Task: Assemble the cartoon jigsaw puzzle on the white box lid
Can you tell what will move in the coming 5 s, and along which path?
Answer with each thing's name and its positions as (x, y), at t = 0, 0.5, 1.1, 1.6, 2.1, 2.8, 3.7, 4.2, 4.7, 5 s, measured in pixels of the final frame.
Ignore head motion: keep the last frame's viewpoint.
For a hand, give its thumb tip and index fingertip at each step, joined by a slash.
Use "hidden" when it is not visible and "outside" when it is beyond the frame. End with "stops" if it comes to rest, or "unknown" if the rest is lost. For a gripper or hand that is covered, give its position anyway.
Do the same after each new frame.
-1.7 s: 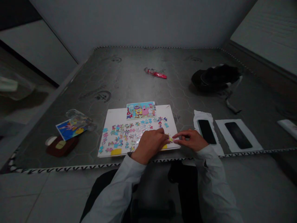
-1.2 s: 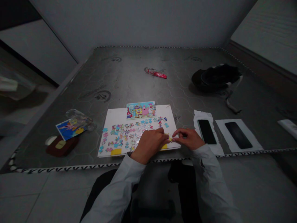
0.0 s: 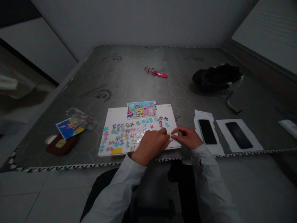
left hand: (169, 141)/(166, 139) (164, 135)/(161, 133) (127, 133)/(126, 129) (96, 133)/(101, 128) (97, 133)/(102, 129) (109, 129)/(112, 127) (138, 124)/(136, 122) (138, 124)/(137, 122) stops
right hand: (172, 136)/(172, 134) (175, 129)/(175, 131) (174, 128)/(176, 129) stops

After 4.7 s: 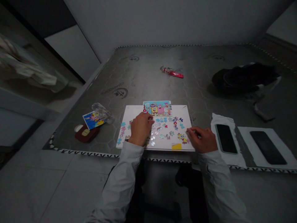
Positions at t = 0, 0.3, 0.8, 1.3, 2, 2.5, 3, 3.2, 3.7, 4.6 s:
blue and yellow jigsaw piece: (153, 121) (154, 120) (164, 123) (179, 135) (179, 136) stops
left hand: (153, 122)/(152, 119) (153, 122)/(153, 120) (163, 124)/(165, 122) (178, 134)/(179, 134) (178, 136)/(177, 135) (173, 132)/(172, 130) (179, 139)/(178, 136) (179, 139)/(178, 135) (152, 127)/(152, 124) (142, 127)/(142, 123)
right hand: (188, 130)/(189, 131) (188, 131)/(188, 131) (185, 133)/(186, 132) (182, 137)/(183, 136) (182, 137)/(183, 136) (182, 137)/(183, 135) (182, 137)/(182, 135) (183, 136)/(182, 135) (190, 130)/(188, 131) (189, 129)/(187, 131)

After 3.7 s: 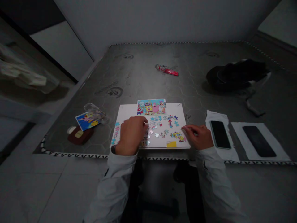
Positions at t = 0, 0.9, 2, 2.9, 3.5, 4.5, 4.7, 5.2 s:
left hand: (147, 126)/(146, 123) (137, 126)/(136, 122) (137, 124)/(135, 123) (122, 122)/(124, 120) (124, 122)/(124, 121) (125, 124)/(122, 123) (126, 129)/(122, 128) (124, 133)/(121, 130)

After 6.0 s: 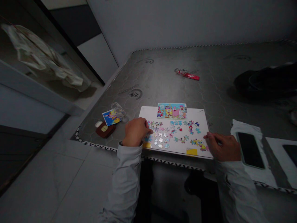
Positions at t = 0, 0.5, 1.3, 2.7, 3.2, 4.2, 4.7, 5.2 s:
yellow and pink jigsaw piece: (153, 132) (156, 136) (189, 136) (204, 144) stops
left hand: (151, 132)/(147, 130) (155, 137)/(153, 133) (189, 136)/(187, 135) (205, 148)/(199, 142) (205, 148)/(200, 143) (154, 126)/(152, 124) (144, 129)/(145, 126) (135, 125)/(136, 123)
right hand: (207, 135)/(205, 137) (207, 135)/(205, 137) (206, 136)/(202, 138) (205, 141)/(207, 141) (207, 140)/(206, 140) (217, 131)/(212, 133) (219, 130)/(214, 133) (220, 128)/(213, 133)

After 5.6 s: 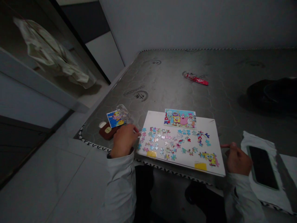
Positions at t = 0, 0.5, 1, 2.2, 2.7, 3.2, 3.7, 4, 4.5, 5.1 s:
pale multicolored jigsaw piece: (167, 156) (167, 156) (167, 156) (167, 156) (167, 155) (165, 154) (166, 154) (180, 154) (202, 155) (201, 153)
left hand: (139, 134)/(138, 133) (143, 134)/(138, 134) (143, 129)/(138, 131) (148, 139)/(143, 137) (164, 157)/(166, 151) (163, 157)/(167, 155) (165, 156)/(167, 157) (184, 156)/(185, 157) (207, 159)/(207, 158) (207, 159)/(205, 150)
right hand: (232, 143)/(223, 145) (230, 143)/(222, 146) (231, 143)/(223, 146) (232, 144)/(223, 146) (233, 143)/(223, 146) (239, 143)/(227, 146) (243, 145)/(229, 147) (238, 146)/(225, 148) (213, 156)/(215, 153) (211, 156)/(214, 155)

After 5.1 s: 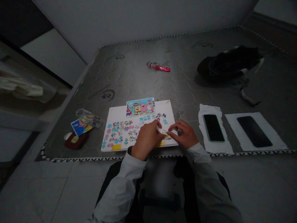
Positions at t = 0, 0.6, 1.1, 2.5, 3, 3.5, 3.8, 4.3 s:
left hand: (164, 136)/(162, 129) (164, 135)/(160, 130) (148, 128)/(144, 126) (147, 135)/(144, 131) (145, 130)/(141, 128) (137, 126)/(136, 125) (140, 127)/(143, 126) (148, 128)/(149, 126)
right hand: (168, 132)/(170, 130) (167, 132)/(169, 131) (168, 129)/(170, 129) (174, 122)/(175, 124) stops

